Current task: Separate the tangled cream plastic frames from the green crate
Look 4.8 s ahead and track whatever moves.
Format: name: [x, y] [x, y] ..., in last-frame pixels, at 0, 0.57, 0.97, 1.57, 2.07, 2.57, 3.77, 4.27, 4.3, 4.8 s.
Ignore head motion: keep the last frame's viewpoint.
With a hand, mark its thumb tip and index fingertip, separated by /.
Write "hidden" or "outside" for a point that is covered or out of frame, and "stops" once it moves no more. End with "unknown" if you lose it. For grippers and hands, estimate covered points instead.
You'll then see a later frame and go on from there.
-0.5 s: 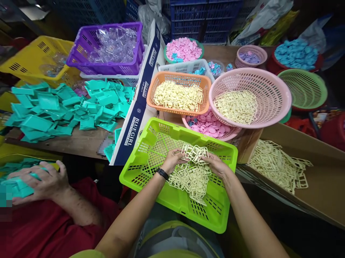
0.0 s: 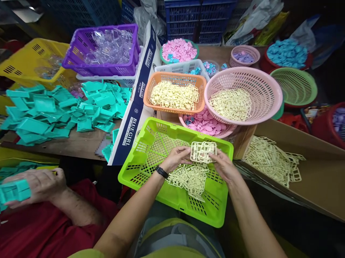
cream plastic frame: hidden hidden [185, 163] [182, 159] [193, 153] hidden hidden hidden hidden hidden
cream plastic frame: hidden hidden hidden [197, 169] [205, 159] hidden hidden hidden hidden hidden
cream plastic frame: hidden hidden hidden hidden hidden hidden [174, 161] [176, 156] [177, 156] [182, 157]
left hand: [191, 149]/[191, 150] [186, 175]/[189, 173] [183, 166]/[181, 165] [180, 162]/[179, 159] [195, 158]/[192, 154] [177, 122]/[178, 122] [174, 160]/[169, 157] [175, 153]/[172, 153] [175, 153]/[172, 153] [180, 153]/[179, 152]
right hand: [209, 153]/[209, 148] [213, 177]/[206, 170] [202, 182]/[197, 182] [197, 165]/[196, 162] [212, 154]/[209, 153] unknown

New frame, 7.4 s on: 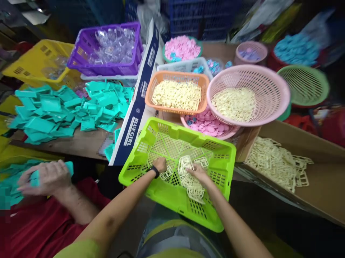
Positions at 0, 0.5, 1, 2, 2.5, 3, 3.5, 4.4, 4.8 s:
cream plastic frame: [185, 166] [193, 160] hidden hidden hidden hidden hidden hidden hidden
cream plastic frame: hidden hidden hidden [182, 153] [278, 152] hidden hidden hidden hidden
tangled cream plastic frames: hidden hidden hidden [205, 156] [207, 170] [201, 157] [199, 154] [203, 150] [206, 150]
left hand: [165, 169]/[164, 166] [192, 154]/[188, 157] [184, 179]/[187, 170] [175, 156]/[174, 151] [254, 146]/[254, 138] [195, 153]/[197, 149] [188, 151]/[193, 145] [185, 150]/[190, 145] [184, 150]/[187, 149]
right hand: [182, 168]/[185, 167] [195, 163]/[194, 160] [262, 166]/[266, 161] [206, 160]/[207, 155] [206, 163]/[208, 159] [207, 159]/[204, 158] [204, 158]/[210, 158] [206, 152]/[207, 154] [214, 150]/[213, 153]

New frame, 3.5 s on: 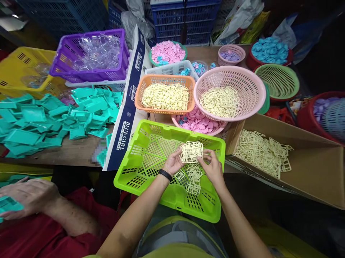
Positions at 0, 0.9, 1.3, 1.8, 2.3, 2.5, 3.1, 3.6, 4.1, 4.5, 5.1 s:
tangled cream plastic frames: [192, 152] [196, 148] [199, 147] [202, 148] [203, 144] [202, 145] [196, 146] [196, 145] [234, 96] hidden hidden
cream plastic frame: hidden [185, 153] [183, 156] [183, 153] [182, 152] [185, 156] [184, 152] [181, 151] [182, 145] [178, 150] [175, 169]
left hand: [182, 150]/[186, 144] [179, 150]/[184, 144] [178, 150]/[180, 148] [176, 149]/[182, 143] [174, 148]/[181, 141] [179, 150]/[182, 147] [178, 147]/[181, 143] [176, 146]/[178, 145] [174, 144]/[180, 138] [174, 150]/[175, 146] [170, 167]/[171, 166]
right hand: [196, 155]/[203, 155] [198, 149]/[200, 151] [205, 146]/[205, 149] [208, 146]/[209, 148] [211, 143]/[212, 144] [208, 144]/[209, 146] [203, 145]/[204, 148] [198, 146]/[198, 144] [231, 101]/[237, 105] [198, 152]/[197, 149] [203, 156]/[199, 156]

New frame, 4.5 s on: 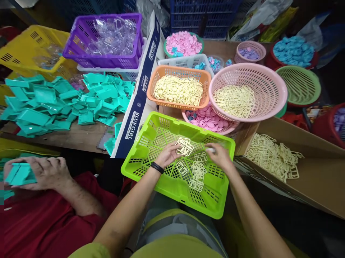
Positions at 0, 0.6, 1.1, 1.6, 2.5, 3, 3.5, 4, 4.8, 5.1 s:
cream plastic frame: [185, 146] [179, 164] [183, 167] [183, 160] [190, 154] [179, 162] [207, 160] hidden hidden hidden
cream plastic frame: hidden hidden [197, 168] [200, 155] [230, 126] hidden hidden hidden hidden hidden
cream plastic frame: hidden hidden hidden hidden hidden [206, 164] [215, 173] hidden hidden hidden
cream plastic frame: hidden hidden hidden hidden hidden hidden hidden [195, 177] [179, 159] [180, 159]
left hand: [181, 146]/[183, 142] [174, 162]/[176, 161] [177, 167]/[180, 161] [182, 161]/[179, 151] [189, 154]/[188, 150] [179, 161]/[176, 154] [207, 156]/[212, 153] [189, 178]/[193, 176] [179, 164]/[179, 160] [182, 166]/[179, 160]
right hand: [205, 150]/[204, 147] [208, 155]/[204, 154] [207, 167]/[199, 164] [202, 157]/[202, 153] [230, 132]/[232, 125] [205, 162]/[206, 163] [213, 169]/[212, 162] [283, 153]/[287, 150] [204, 170]/[197, 161] [204, 168]/[198, 165]

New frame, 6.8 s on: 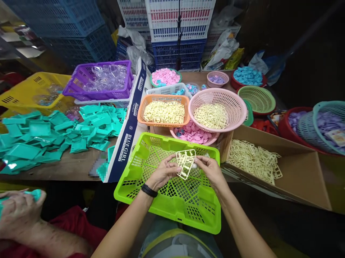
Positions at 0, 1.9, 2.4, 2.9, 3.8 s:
cream plastic frame: [184, 166] hidden hidden [260, 234] [262, 171]
cream plastic frame: [187, 156] outside outside hidden hidden
right hand: [192, 159]/[190, 158] outside outside [275, 238]/[249, 228] [267, 175]/[257, 177]

